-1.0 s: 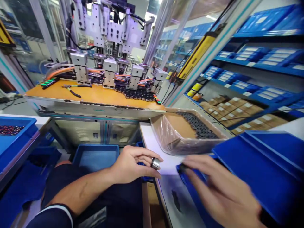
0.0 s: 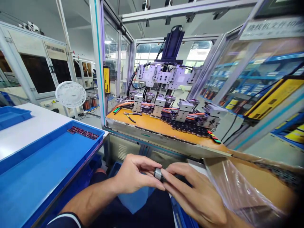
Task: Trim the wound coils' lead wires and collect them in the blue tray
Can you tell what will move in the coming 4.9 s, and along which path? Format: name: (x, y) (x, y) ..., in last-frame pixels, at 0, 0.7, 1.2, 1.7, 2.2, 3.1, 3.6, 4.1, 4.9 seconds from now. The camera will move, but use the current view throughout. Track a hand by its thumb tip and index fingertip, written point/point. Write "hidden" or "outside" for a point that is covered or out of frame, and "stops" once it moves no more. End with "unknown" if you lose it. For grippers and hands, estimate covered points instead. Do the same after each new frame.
black-handled wire cutters: (130, 117) (130, 117) (130, 117) (130, 117) (130, 117) (135, 117) (144, 105) (159, 86) (144, 89)
unwound steel stator core: (158, 174) (136, 153) (144, 147) (166, 126) hidden hidden hidden hidden hidden
black plastic stator end cap: (162, 176) (137, 150) (145, 145) (167, 125) hidden hidden hidden hidden hidden
left hand: (167, 194)/(162, 170) (137, 159)/(138, 149) (140, 144)/(143, 145) (141, 150)/(142, 150) unknown
right hand: (169, 180)/(162, 173) (141, 156)/(137, 149) (146, 148)/(145, 143) (166, 129)/(165, 126) (156, 127)/(157, 117) (139, 110)/(137, 107) (149, 93)/(141, 101) (157, 77)/(153, 82) (138, 81)/(142, 85)

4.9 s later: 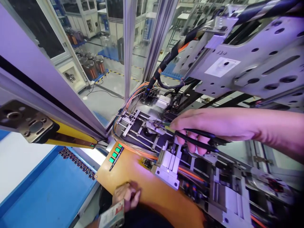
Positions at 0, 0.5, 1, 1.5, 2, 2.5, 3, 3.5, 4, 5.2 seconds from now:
black-handled wire cutters: (180, 132) (180, 133) (232, 137) (265, 176) (268, 178) outside outside outside hidden outside
left hand: (136, 191)/(137, 192) (137, 190)/(138, 188) (139, 197)/(138, 191) (136, 191)/(136, 196) (137, 191)/(136, 198) (137, 192)/(137, 197) (140, 194)/(138, 197) (140, 195)/(138, 198) (143, 199)/(138, 198) (143, 198)/(138, 196)
right hand: (166, 124)/(179, 144) (171, 127)/(179, 143) (242, 143)/(234, 152) (253, 169)/(279, 195) (252, 168)/(275, 195) outside outside outside unknown

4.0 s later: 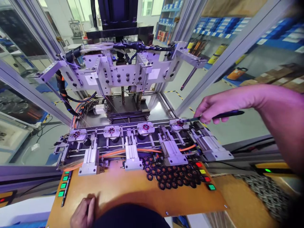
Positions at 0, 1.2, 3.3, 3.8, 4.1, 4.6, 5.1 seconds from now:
black-handled wire cutters: (204, 118) (185, 154) (127, 186) stops
wound copper coil: (112, 130) (112, 130) (107, 130) (102, 153) (100, 168) (95, 192) (95, 192)
left hand: (93, 200)/(94, 203) (96, 199)/(96, 202) (63, 145)/(65, 141) (82, 203)/(85, 201) (88, 199)/(84, 205) (123, 160)/(122, 150) (145, 139)/(145, 131)
right hand: (200, 119)/(201, 124) (182, 135)/(173, 142) (108, 135)/(110, 134) unknown

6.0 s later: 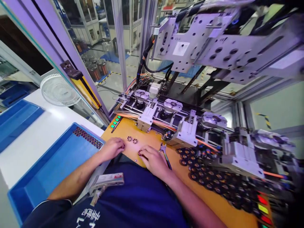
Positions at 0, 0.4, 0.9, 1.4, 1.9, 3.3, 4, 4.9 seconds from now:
wound copper coil: (123, 148) (128, 142) stops
wound copper coil: (140, 153) (134, 145) stops
unwound black-capped stator core: hidden hidden (186, 164) (170, 173) (156, 153) (142, 93) stops
left hand: (125, 148)/(125, 150) (121, 150)/(121, 145) (133, 151)/(135, 145) (172, 183)/(178, 168) (148, 159)/(149, 145) (130, 141)/(127, 131) (130, 141)/(128, 131) (136, 107)/(136, 98)
right hand: (141, 153)/(140, 155) (175, 170)/(173, 165) (184, 166)/(186, 164) (172, 182)/(169, 179) (158, 157)/(153, 156) (143, 92)/(143, 95) (143, 93)/(143, 96) (199, 135)/(200, 113)

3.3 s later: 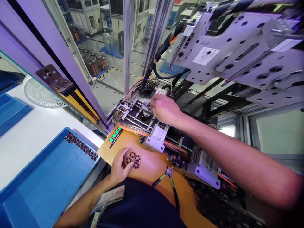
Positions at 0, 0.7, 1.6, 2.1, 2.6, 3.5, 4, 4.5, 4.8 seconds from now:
unwound black-capped stator core: hidden hidden hidden hidden (199, 221) (204, 130) (189, 124) (189, 124) hidden
left hand: (131, 162)/(129, 149) (131, 163)/(129, 150) (143, 127)/(145, 115) (160, 124)/(160, 109) outside/(191, 218) (125, 159)/(124, 151) (127, 158)/(126, 149) stops
right hand: (152, 106)/(151, 109) (151, 107)/(151, 110) (260, 224)/outside outside outside (217, 141)/(208, 141) (198, 128)/(190, 128) (206, 134)/(190, 126) (210, 139)/(192, 128)

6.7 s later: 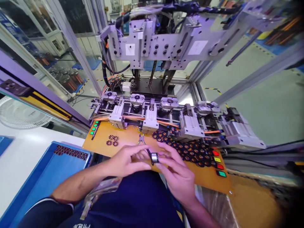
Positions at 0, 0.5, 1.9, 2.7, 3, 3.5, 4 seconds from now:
unwound black-capped stator core: (154, 158) (142, 143) (171, 101) stops
unwound black-capped stator core: hidden hidden hidden (171, 148) (170, 150) (142, 152) (173, 126)
left hand: (147, 166)/(151, 148) (134, 152)/(134, 135) (103, 142)/(101, 136) (112, 149)/(112, 144) (121, 143)/(121, 138) (142, 158)/(147, 146) (119, 145)/(119, 136)
right hand: (159, 161)/(155, 159) (146, 144)/(143, 143) (184, 108)/(170, 103) (181, 151)/(175, 146) (169, 150)/(165, 152) (147, 155)/(143, 154) (177, 127)/(172, 126)

